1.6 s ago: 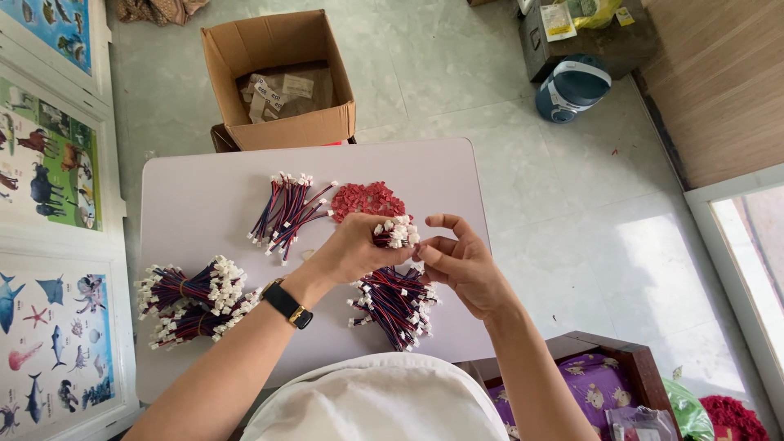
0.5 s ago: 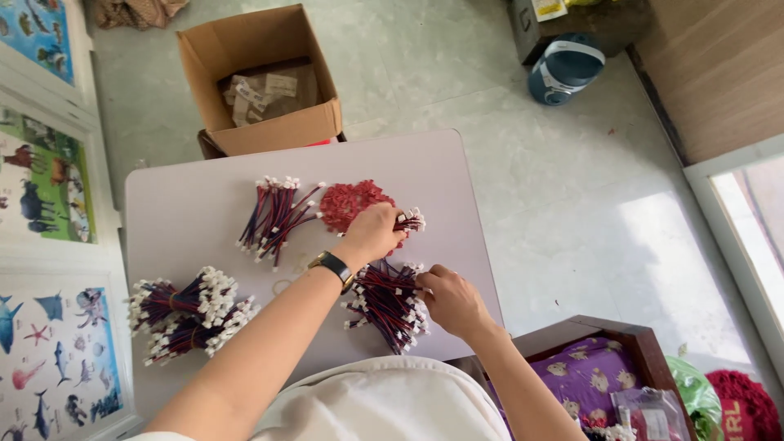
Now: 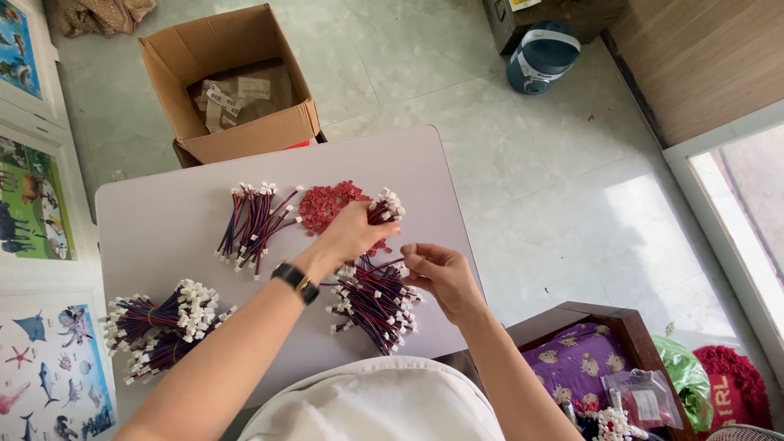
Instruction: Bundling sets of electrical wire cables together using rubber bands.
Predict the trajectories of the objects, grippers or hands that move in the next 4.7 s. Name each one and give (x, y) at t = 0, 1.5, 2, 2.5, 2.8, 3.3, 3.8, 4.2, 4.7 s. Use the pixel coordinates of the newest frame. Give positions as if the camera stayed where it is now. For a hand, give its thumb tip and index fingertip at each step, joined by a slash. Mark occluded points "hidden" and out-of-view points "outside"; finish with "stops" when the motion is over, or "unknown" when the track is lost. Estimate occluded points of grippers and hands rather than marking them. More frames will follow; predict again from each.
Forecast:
bunch of red and blue wires with white connectors: (383, 208) (352, 258) (334, 217) (401, 246) (373, 221) (338, 244) (348, 253) (373, 220) (395, 221)
single wire with white connectors: hidden hidden hidden hidden (382, 258) (365, 267) hidden hidden hidden
left hand: (394, 230)/(389, 233) (384, 271)/(370, 277) (349, 229)/(345, 238) (387, 252)/(384, 243) (390, 246)/(381, 242) (367, 256)/(342, 271) (375, 256)/(359, 269) (376, 233)/(371, 242) (384, 235)/(380, 222)
right hand: (405, 258)/(404, 253) (394, 256)/(390, 262) (364, 321)/(368, 312) (388, 291)/(387, 278) (399, 254)/(396, 250) (380, 255)/(377, 259) (388, 246)/(382, 252) (406, 297)/(417, 290) (413, 286)/(414, 279)

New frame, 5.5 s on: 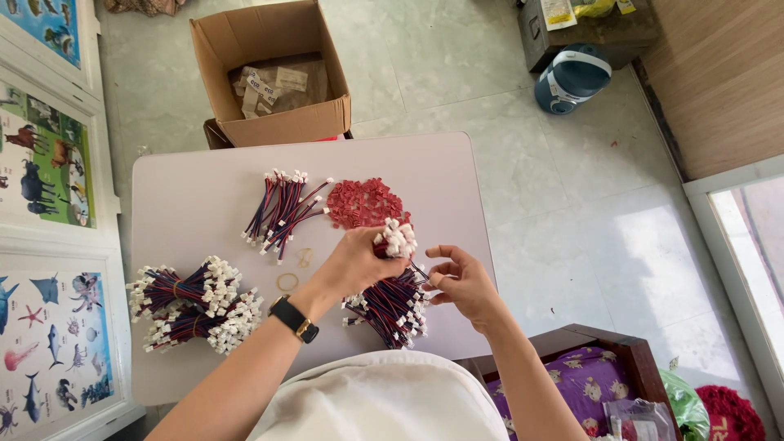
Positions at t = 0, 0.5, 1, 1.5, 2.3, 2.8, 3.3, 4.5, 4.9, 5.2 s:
bunch of red and blue wires with white connectors: (393, 240) (400, 236) (395, 241) (389, 241) (391, 237) (395, 236) (396, 238) (417, 245) (392, 231) (387, 215)
left hand: (410, 262)/(397, 257) (414, 257)/(396, 262) (412, 256)/(390, 265) (416, 245)/(399, 258) (414, 244)/(397, 259) (409, 240)/(391, 258) (400, 244)/(394, 251) (419, 247)/(423, 242) (407, 247)/(380, 256) (409, 236)/(383, 243)
right hand: (433, 278)/(428, 252) (418, 267)/(441, 216) (428, 251)/(423, 250) (423, 240)/(414, 238) (420, 239)/(419, 241) (420, 241)/(418, 243) (419, 241)/(415, 248) (432, 242)/(424, 242) (418, 246)/(419, 232) (413, 246)/(412, 240)

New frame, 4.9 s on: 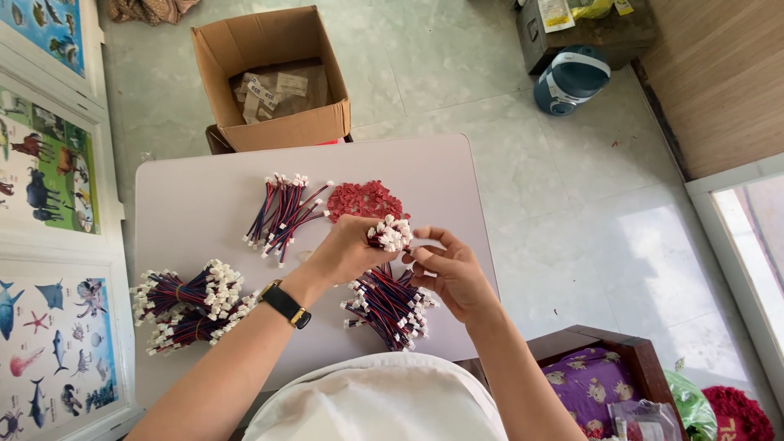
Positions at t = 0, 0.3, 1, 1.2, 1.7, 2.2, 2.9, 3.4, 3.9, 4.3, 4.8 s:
bunch of red and blue wires with white connectors: (388, 234) (383, 218) (389, 228) (391, 230) (384, 222) (419, 236) (396, 236) (388, 237) (392, 234) (387, 225) (419, 229)
left hand: (403, 250)/(377, 259) (405, 239)/(379, 246) (405, 245)/(393, 256) (414, 245)/(397, 257) (397, 234)/(389, 246) (406, 244)/(407, 230) (418, 253)/(405, 251) (418, 256)/(390, 266) (425, 252)/(395, 260) (394, 244)/(386, 250) (410, 244)/(407, 230)
right hand: (415, 248)/(416, 234) (411, 248)/(409, 243) (411, 241)/(414, 234) (418, 238)/(412, 244) (417, 273)/(417, 269) (431, 289)/(428, 284) (420, 259)/(427, 245) (415, 255)/(420, 243) (422, 245)/(414, 250) (419, 306)/(422, 305) (424, 304)/(427, 297)

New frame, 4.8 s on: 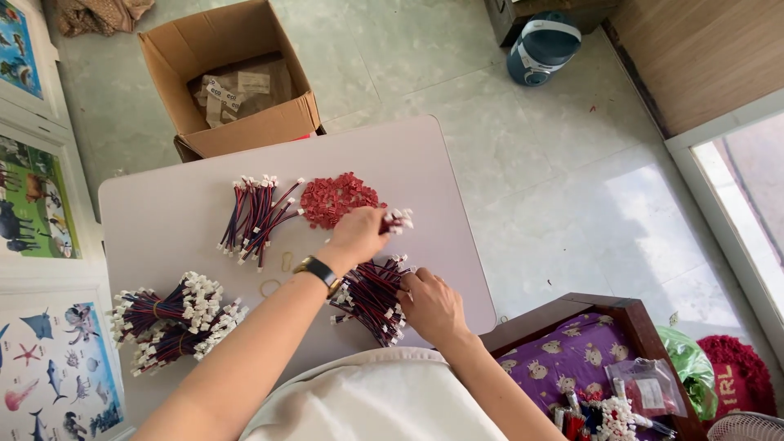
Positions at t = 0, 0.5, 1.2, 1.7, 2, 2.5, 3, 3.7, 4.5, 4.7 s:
bunch of red and blue wires with white connectors: (394, 222) (354, 215) (360, 236) (355, 235) (358, 237) (366, 231) (397, 228) (366, 222) (368, 241) (372, 241)
left hand: (386, 237)/(382, 223) (383, 241)/(369, 236) (392, 250)/(355, 265) (387, 242)/(356, 269) (393, 245)/(360, 265) (379, 237)/(365, 252) (385, 240)/(384, 224) (399, 242)/(388, 246) (388, 253)/(365, 264) (392, 252)/(371, 260)
right hand: (404, 296)/(408, 289) (396, 276)/(397, 269) (393, 242)/(388, 249) (393, 238)/(388, 247) (396, 236)/(389, 244) (392, 256)/(391, 265) (393, 293)/(398, 283) (393, 243)/(392, 247) stops

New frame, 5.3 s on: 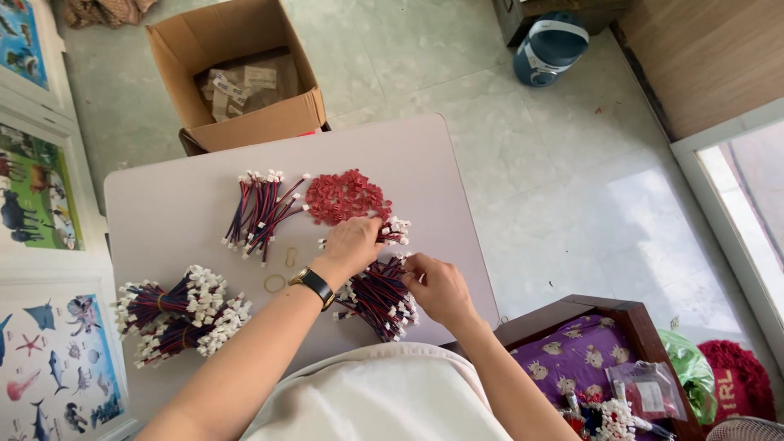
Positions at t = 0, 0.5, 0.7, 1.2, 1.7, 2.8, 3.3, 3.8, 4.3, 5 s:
bunch of red and blue wires with white connectors: (391, 232) (367, 211) (380, 229) (379, 229) (388, 226) (407, 212) (368, 231) (361, 239) (381, 217) (375, 201)
single wire with white connectors: hidden hidden hidden hidden hidden hidden hidden hidden (415, 286) (408, 265)
left hand: (378, 247)/(373, 235) (382, 238)/(374, 225) (393, 251)/(382, 249) (402, 250)/(379, 256) (404, 242)/(390, 262) (424, 233)/(412, 238) (387, 246)/(363, 258) (394, 246)/(363, 263) (380, 234)/(375, 227) (393, 224)/(382, 225)
right hand: (408, 280)/(409, 272) (408, 259)/(407, 251) (404, 253)/(403, 249) (403, 245)/(400, 248) (415, 273)/(419, 270) (422, 238)/(417, 240) (395, 246)/(402, 231) (393, 242)/(389, 249) (425, 299)/(423, 289) (433, 264)/(428, 258)

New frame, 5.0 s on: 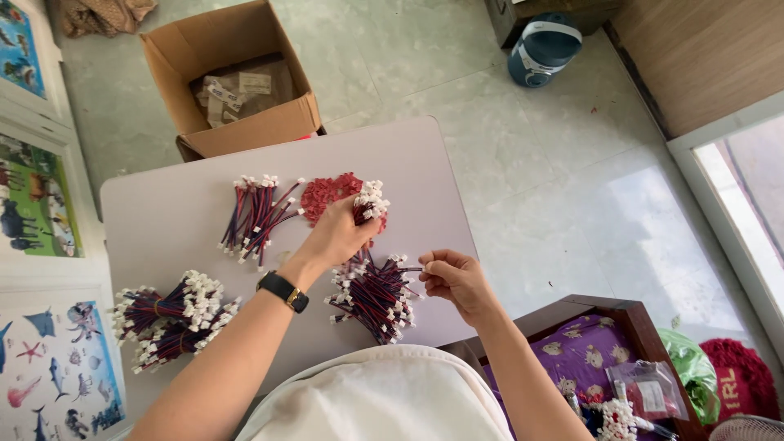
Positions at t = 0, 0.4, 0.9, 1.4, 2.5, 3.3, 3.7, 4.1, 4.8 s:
bunch of red and blue wires with white connectors: (368, 205) (375, 243) (368, 247) (373, 250) (383, 235) (368, 226) (351, 219) (350, 233) (355, 238)
single wire with white connectors: hidden hidden hidden hidden hidden (372, 271) (365, 267) (376, 254) hidden
left hand: (386, 228)/(376, 229) (397, 260)/(371, 272) (399, 263)/(377, 279) (402, 262)/(379, 280) (374, 252)/(360, 245) (363, 246)/(346, 242) (367, 238)/(349, 246) (384, 238)/(355, 262) (380, 248)/(355, 260)
right hand: (427, 268)/(423, 262) (410, 263)/(412, 248) (406, 255)/(401, 264) (404, 253)/(400, 260) (395, 273)/(394, 269) (385, 264)/(384, 265) (381, 261)/(380, 262) (383, 248)/(380, 249) (386, 238)/(381, 252)

